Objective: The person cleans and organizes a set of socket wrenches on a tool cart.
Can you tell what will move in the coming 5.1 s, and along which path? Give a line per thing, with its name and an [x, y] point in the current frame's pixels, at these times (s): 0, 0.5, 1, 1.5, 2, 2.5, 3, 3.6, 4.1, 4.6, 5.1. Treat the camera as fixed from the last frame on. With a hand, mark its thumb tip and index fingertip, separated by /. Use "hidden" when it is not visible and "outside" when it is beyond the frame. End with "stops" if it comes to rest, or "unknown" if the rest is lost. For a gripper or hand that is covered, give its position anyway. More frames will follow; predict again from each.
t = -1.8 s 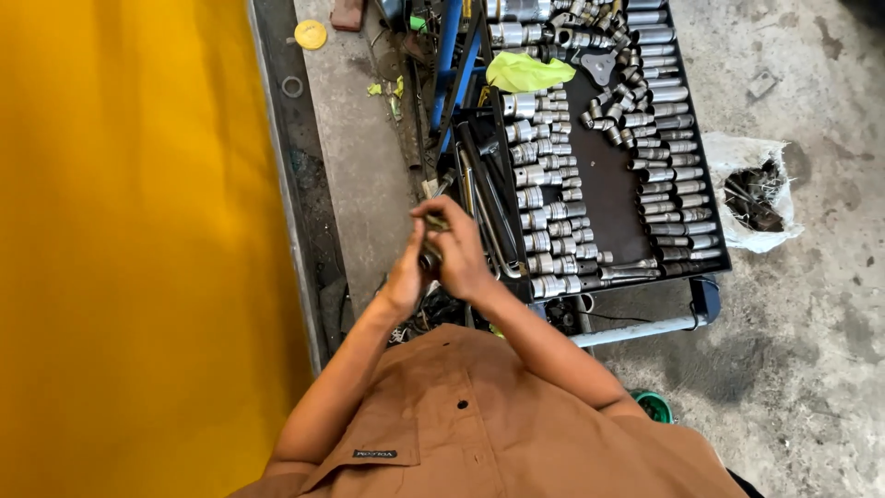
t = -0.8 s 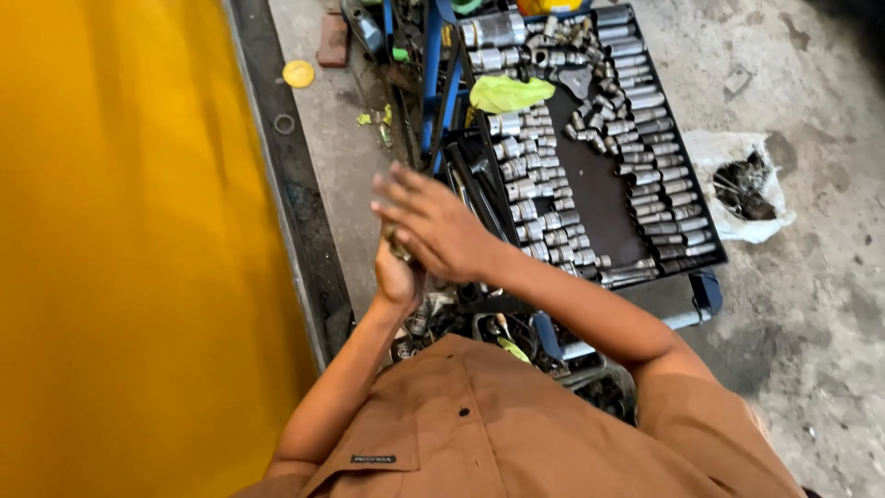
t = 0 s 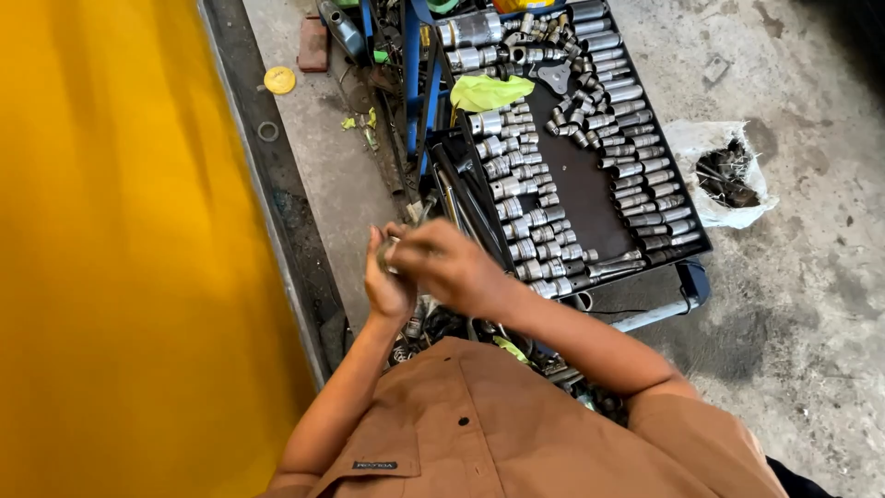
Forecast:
dirty olive-green rag: [389, 255] [393, 232] [397, 257] [394, 253] [431, 256] [564, 239] [611, 264] [575, 224] [552, 205] [553, 187] [565, 169]
short chrome socket: hidden hidden hidden hidden hidden [533, 227] [585, 249] [555, 215] [535, 200] hidden hidden
short chrome socket: hidden hidden hidden hidden hidden hidden hidden hidden hidden [532, 204] [509, 205]
left hand: [367, 233]/[398, 241] [385, 239]/[410, 227] [374, 246]/[400, 238] [377, 246]/[407, 272] [405, 223]/[440, 231] [529, 223]/[533, 236] [576, 262]/[586, 244] [552, 228]/[553, 209] [536, 207]/[533, 196] [540, 208]/[533, 198] [530, 198]/[523, 195]
right hand: [409, 269]/[390, 251] [415, 275]/[391, 258] [408, 284]/[392, 261] [412, 276]/[403, 252] [452, 276]/[445, 259] [560, 256]/[570, 237] [595, 263]/[604, 246] [561, 221]/[569, 217] [541, 205]/[546, 201] [546, 189]/[548, 188] [548, 171]/[552, 176]

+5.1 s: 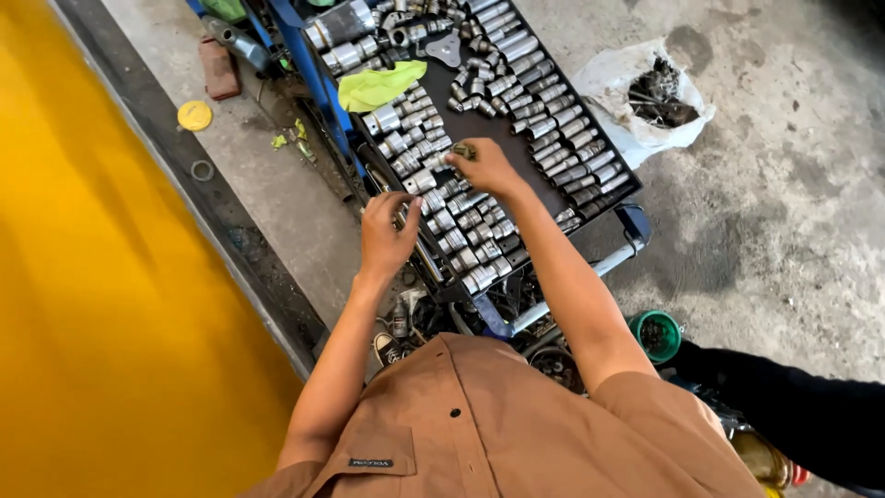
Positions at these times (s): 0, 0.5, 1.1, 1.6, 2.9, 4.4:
dirty olive-green rag: [463, 151] [343, 224] [239, 349] [224, 352] [256, 360] hidden
short chrome socket: [401, 216] [347, 243] [286, 336] [263, 339] [263, 354] [272, 342]
left hand: [420, 203]/[413, 201] [334, 238]/[356, 245] [264, 333]/[293, 350] [241, 347]/[270, 332] [296, 348]/[277, 329] [301, 343]/[263, 321]
right hand: [445, 159]/[453, 160] [342, 241]/[332, 219] [261, 355]/[239, 353] [248, 360]/[226, 355] [259, 374]/[236, 368] [298, 314]/[282, 317]

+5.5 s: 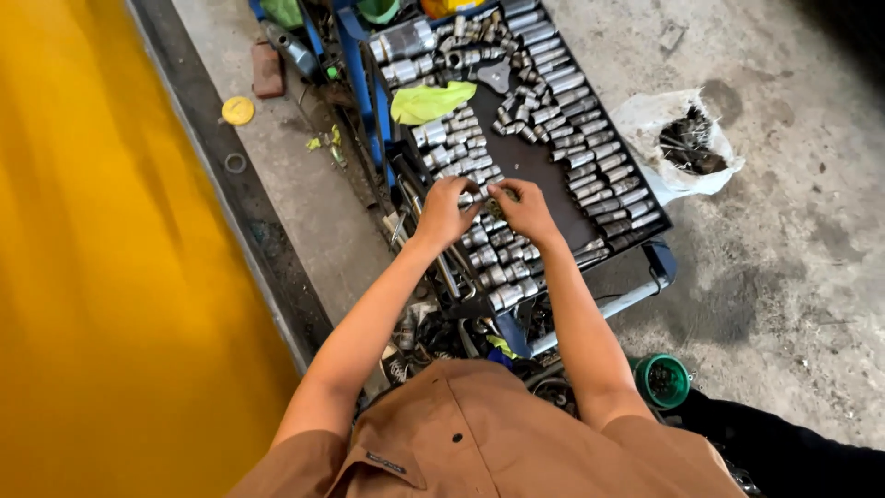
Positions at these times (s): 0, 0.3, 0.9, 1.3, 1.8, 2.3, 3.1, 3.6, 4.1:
dirty olive-green rag: [495, 206] [505, 191] [491, 191] [505, 184] [430, 248] [298, 364] [293, 379] [298, 362] [329, 378]
short chrome socket: hidden hidden hidden [493, 174] [404, 239] [324, 325] [306, 342] hidden hidden
left hand: [479, 207]/[474, 189] [469, 193]/[487, 162] [476, 185]/[492, 173] [468, 184]/[477, 174] [403, 233]/[412, 224] [307, 327]/[315, 322] [281, 341]/[302, 332] [267, 363]/[282, 315] [338, 372]/[318, 335]
right hand: [489, 189]/[492, 194] [496, 181]/[499, 182] [488, 184]/[492, 187] [494, 176]/[498, 176] [418, 235]/[423, 228] [322, 373]/[298, 367] [312, 373]/[281, 371] [329, 360]/[292, 350] [358, 370]/[322, 358]

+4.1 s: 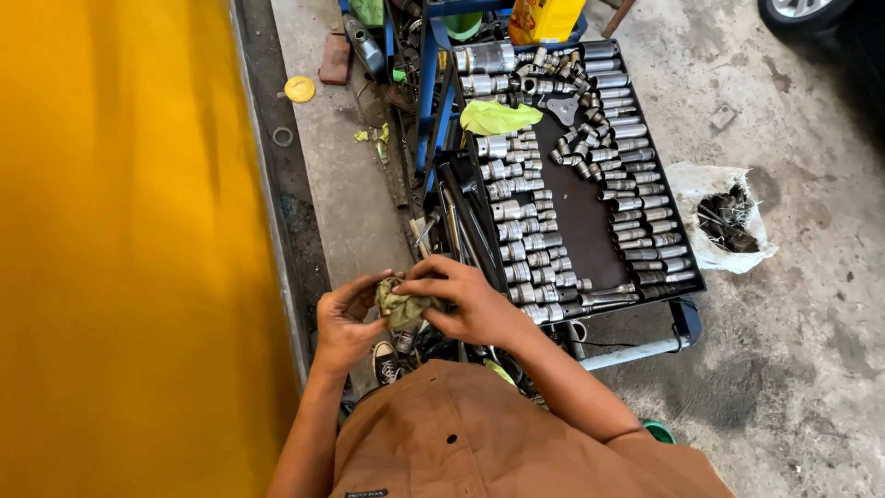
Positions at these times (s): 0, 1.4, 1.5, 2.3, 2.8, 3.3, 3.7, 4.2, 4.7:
dirty olive-green rag: [402, 304] [405, 256] [409, 268] [408, 276] [435, 271] [475, 260] [560, 181] [548, 168] [542, 161]
short chrome socket: hidden [376, 301] [377, 303] [390, 307] [408, 290] [455, 259] [544, 191] [536, 207] [536, 207]
left hand: [396, 311]/[386, 271] [412, 313]/[387, 276] [411, 309]/[382, 265] [426, 324]/[407, 276] [438, 312]/[418, 263] [461, 274]/[458, 237] [453, 254]/[459, 239] [449, 254]/[453, 248] [433, 252]/[438, 247]
right hand: [428, 305]/[403, 283] [406, 267]/[401, 266] [410, 263]/[396, 265] [417, 285]/[388, 301] [430, 270]/[409, 287] [467, 254]/[452, 252] [546, 174]/[541, 185] [532, 171]/[545, 172] [528, 167]/[533, 174]

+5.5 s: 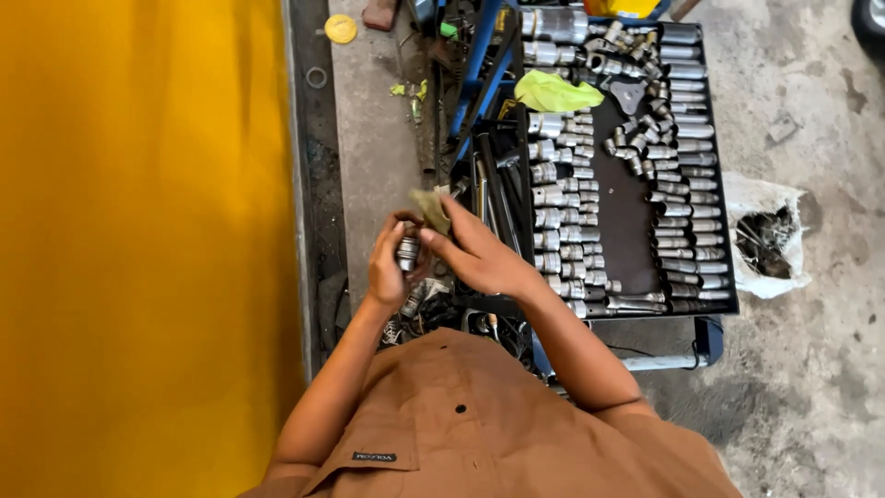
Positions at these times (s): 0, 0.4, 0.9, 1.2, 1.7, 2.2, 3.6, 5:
dirty olive-green rag: [431, 210] [368, 284] [361, 282] [361, 286] [357, 265] [419, 242] [420, 260] [390, 277]
short chrome socket: [408, 249] [361, 254] [359, 267] [350, 268] [359, 277] [384, 258] [383, 275] [393, 258]
left hand: [398, 223]/[421, 217] [354, 237]/[368, 233] [349, 252]/[361, 231] [329, 247]/[353, 237] [330, 279]/[372, 258] [409, 274]/[394, 241] [409, 280]/[388, 255] [405, 276]/[393, 250]
right hand: [422, 233]/[417, 203] [384, 298]/[362, 263] [384, 296]/[366, 288] [374, 301]/[357, 294] [376, 272]/[365, 259] [409, 248]/[405, 221] [398, 268]/[396, 251] [399, 295]/[393, 283]

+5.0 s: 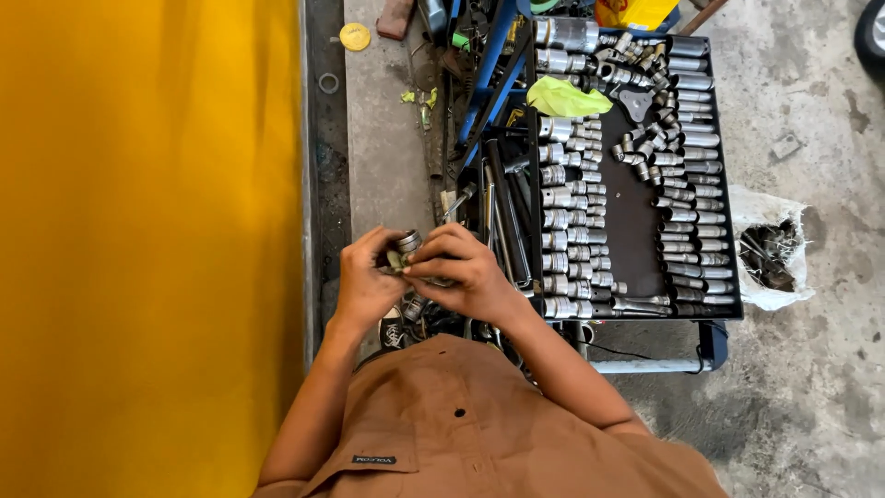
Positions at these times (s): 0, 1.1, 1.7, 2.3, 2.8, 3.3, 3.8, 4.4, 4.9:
dirty olive-green rag: [404, 264] [429, 280] [437, 267] [418, 284] [406, 274] [419, 276] [417, 279] [514, 226] [462, 247]
short chrome socket: [408, 243] [414, 293] [396, 273] [401, 279] [393, 274] hidden hidden [368, 258] [374, 244]
left hand: [417, 267]/[407, 240] [455, 310]/[415, 213] [354, 308]/[392, 204] [374, 255]/[422, 216] [376, 230]/[418, 222] [411, 246]/[414, 216] [417, 252]/[417, 268] [344, 249]/[383, 240] [407, 231]/[383, 206]
right hand: [411, 283]/[406, 269] [427, 289]/[425, 272] [434, 273]/[437, 252] [436, 299]/[409, 269] [434, 295]/[407, 272] [411, 280]/[400, 281] [432, 304]/[405, 290] [535, 239]/[506, 214] [472, 270]/[464, 239]

